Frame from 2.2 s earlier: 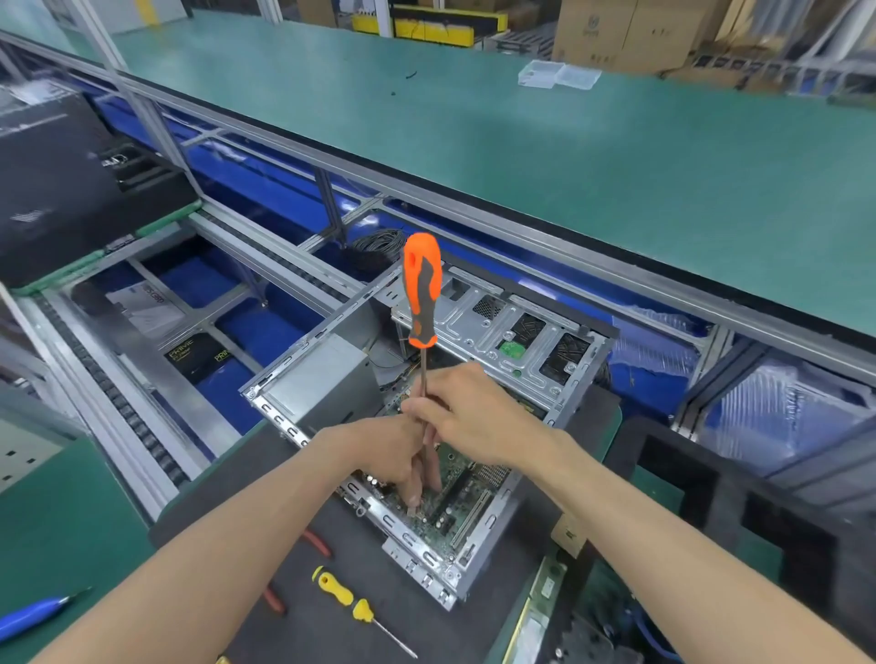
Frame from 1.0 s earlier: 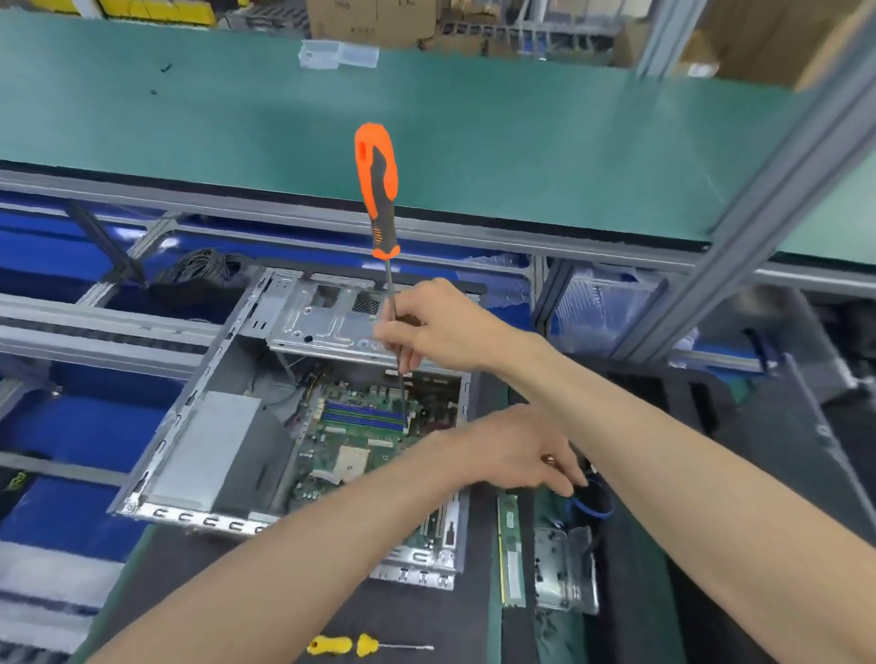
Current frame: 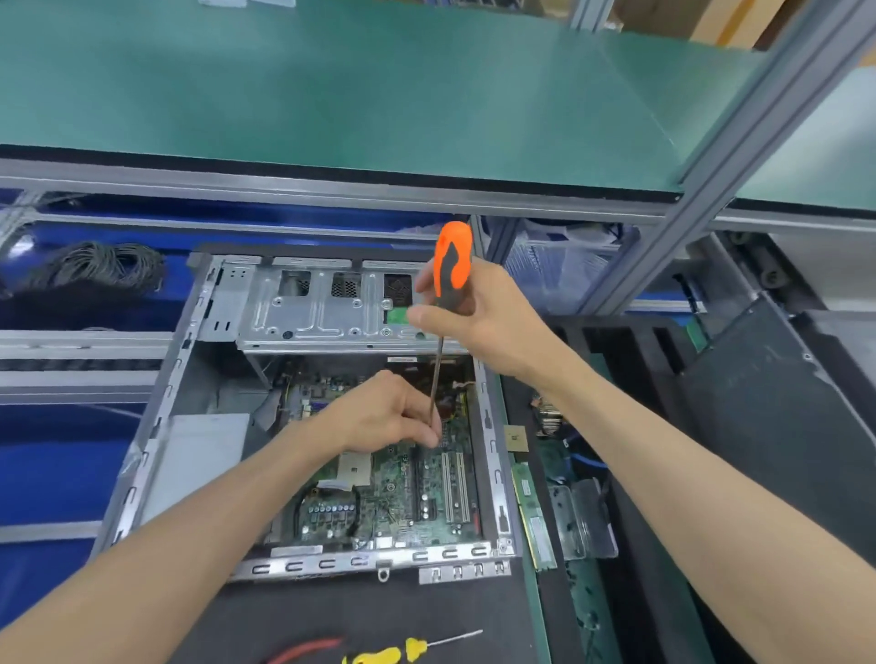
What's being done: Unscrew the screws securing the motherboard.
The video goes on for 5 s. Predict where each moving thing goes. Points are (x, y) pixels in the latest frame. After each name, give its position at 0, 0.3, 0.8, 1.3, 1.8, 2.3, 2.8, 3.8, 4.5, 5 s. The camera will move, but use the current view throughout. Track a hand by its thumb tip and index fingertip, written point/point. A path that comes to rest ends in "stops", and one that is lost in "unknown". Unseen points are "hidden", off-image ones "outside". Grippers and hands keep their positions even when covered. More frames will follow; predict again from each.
orange-handled long screwdriver: (441, 340) (430, 345) (444, 402) (447, 414) (447, 414) (447, 425) (458, 424) (465, 437) (478, 461) (491, 459)
left hand: (439, 440)/(438, 439) (451, 449)/(451, 451) (466, 491)/(461, 496) (459, 496)/(454, 500) (458, 495)/(454, 500) (463, 507)/(459, 505) (467, 508)/(464, 502) (470, 515)/(464, 506) (461, 518)/(452, 515) (457, 515)/(454, 509)
right hand: (407, 308)/(421, 293) (379, 278)/(410, 251) (402, 304)/(413, 278) (411, 316)/(419, 295) (408, 310)/(420, 298) (375, 320)/(427, 334) (397, 337)/(448, 334) (422, 373)/(453, 377) (468, 476)/(480, 443) (460, 434)/(504, 406)

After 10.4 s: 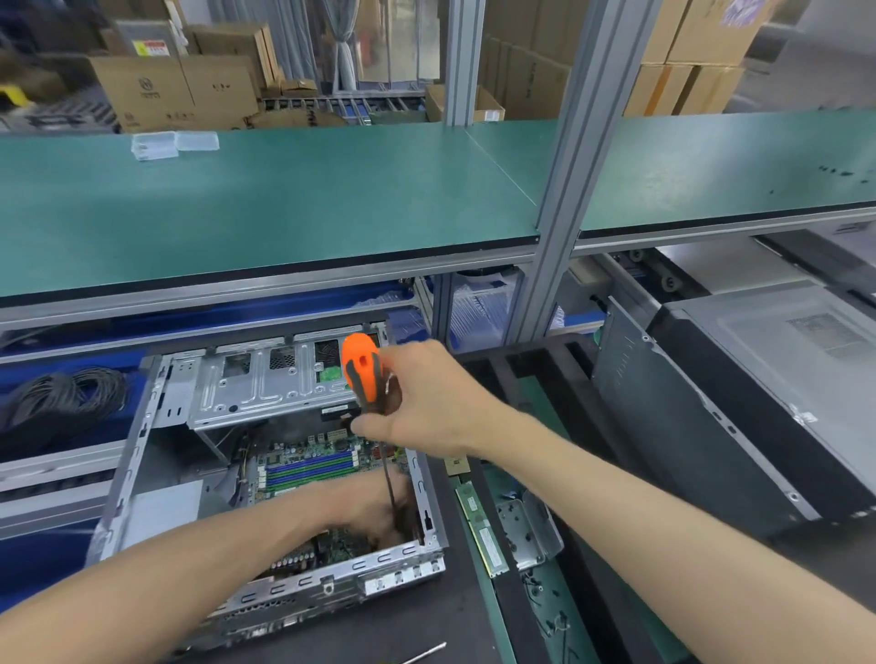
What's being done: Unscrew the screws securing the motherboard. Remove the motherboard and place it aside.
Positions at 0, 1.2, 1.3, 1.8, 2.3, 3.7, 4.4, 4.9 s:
orange-handled long screwdriver: (382, 450) (455, 354) (472, 361) (458, 467) (446, 516) hidden hidden hidden
left hand: (391, 544)/(395, 533) (483, 445)/(481, 444) (502, 444)/(505, 438) (399, 397)/(405, 391) (393, 405)/(400, 395) (303, 522)/(289, 525) (286, 495)/(277, 496) (300, 532)/(259, 460)
right hand: (357, 416)/(386, 402) (445, 322)/(447, 359) (463, 327)/(467, 362) (456, 449)/(462, 467) (449, 517)/(452, 518) (327, 521)/(326, 524) (342, 530)/(353, 535) (339, 515)/(358, 469)

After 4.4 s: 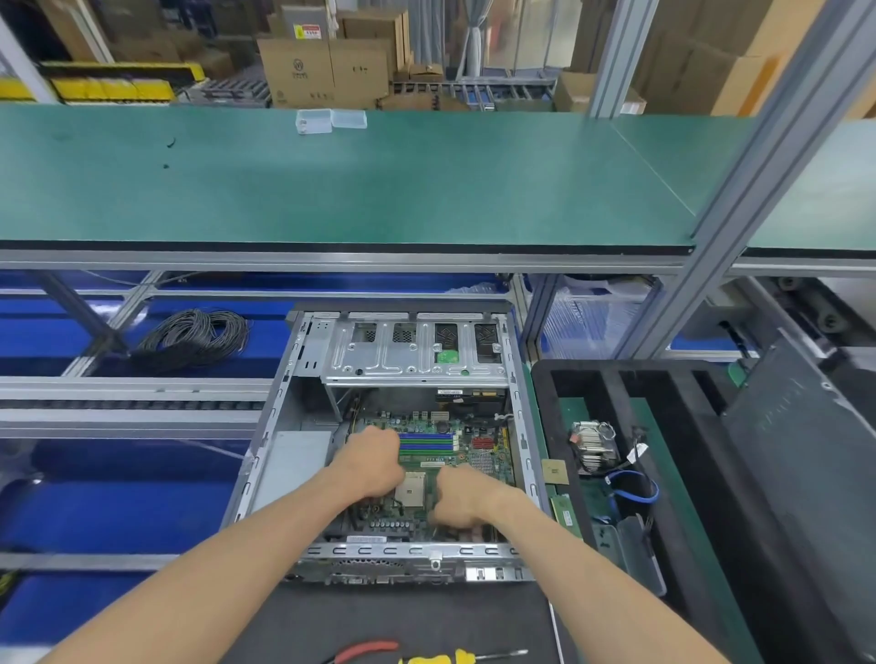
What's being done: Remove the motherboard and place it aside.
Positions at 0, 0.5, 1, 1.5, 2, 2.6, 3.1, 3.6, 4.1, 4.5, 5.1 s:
green motherboard: (428, 478) (428, 478) (428, 477) (428, 476) (427, 476) (427, 469) (426, 459) stops
left hand: (394, 463)/(386, 461) (400, 500)/(370, 424) (406, 488)/(360, 424) (403, 493)/(358, 424) (396, 471)/(351, 423) (384, 454)/(359, 429) (379, 441)/(359, 409) (388, 450)/(359, 400) (393, 438)/(359, 396) (390, 444)/(360, 395) (409, 458)/(414, 466)
right hand: (442, 510)/(452, 518) (439, 494)/(460, 454) (458, 487)/(470, 444) (457, 475)/(468, 465) (461, 479)/(467, 467) (460, 473)/(467, 478) (464, 458)/(462, 461) (467, 459)/(465, 448) (464, 464)/(463, 454) (466, 466)/(466, 462) (450, 506)/(438, 503)

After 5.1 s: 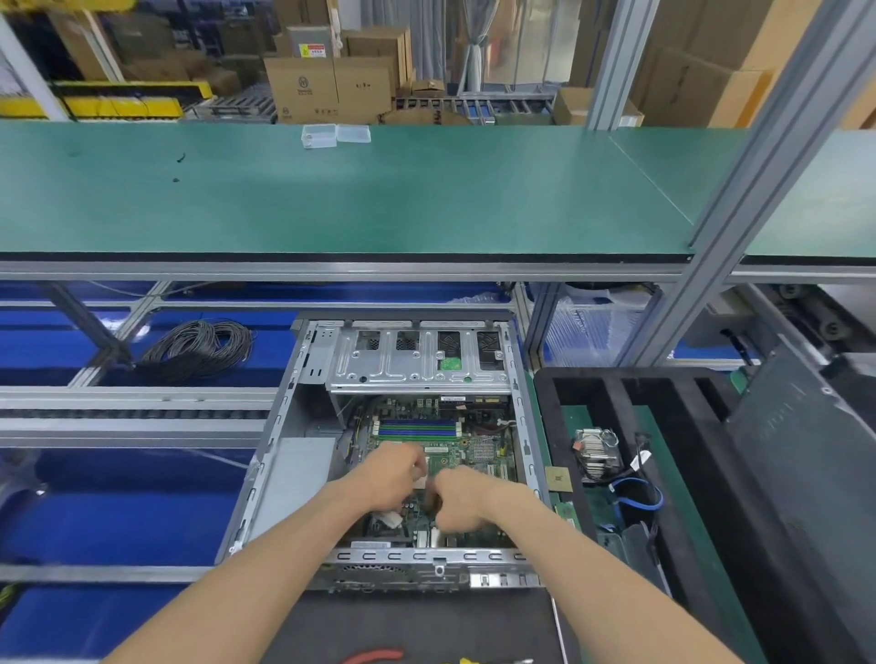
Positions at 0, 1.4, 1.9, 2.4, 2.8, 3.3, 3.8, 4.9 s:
green motherboard: (433, 467) (426, 466) (427, 463) (424, 459) (424, 457) (422, 455) (418, 451) (410, 441)
left hand: (413, 465)/(418, 472) (366, 499)/(372, 497) (367, 500)/(375, 489) (351, 493)/(356, 482) (351, 491)/(357, 497) (349, 511)/(354, 503) (379, 509)/(393, 469) (350, 456)/(361, 450)
right hand: (453, 512)/(441, 510) (440, 505)/(435, 509) (433, 518)/(430, 510) (417, 521)/(424, 500) (421, 517)/(424, 500) (411, 523)/(414, 496) (410, 499)/(415, 476) (439, 475)/(420, 440)

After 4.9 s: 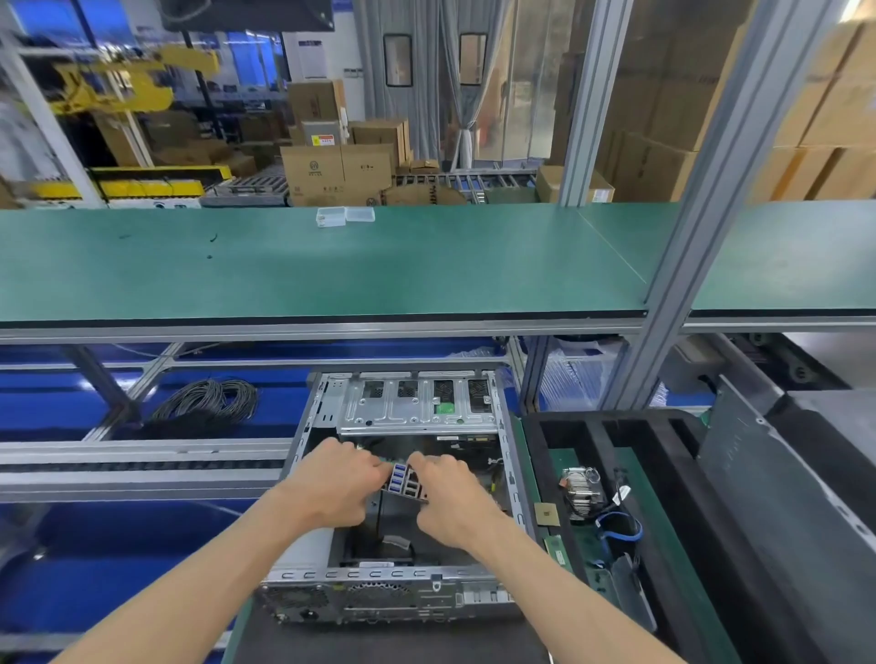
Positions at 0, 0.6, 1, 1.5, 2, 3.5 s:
green motherboard: (409, 471) (415, 437) (506, 420) (634, 429) (717, 489) (697, 516)
left hand: (359, 485)/(368, 480) (385, 439)/(387, 390) (472, 378)/(428, 286) (556, 395)/(537, 342) (575, 478)/(570, 446) (564, 480)/(562, 471)
right hand: (434, 500)/(418, 470) (462, 448)/(448, 442) (533, 428)/(552, 409) (657, 427)/(663, 397) (730, 475)/(750, 456) (711, 502)/(730, 484)

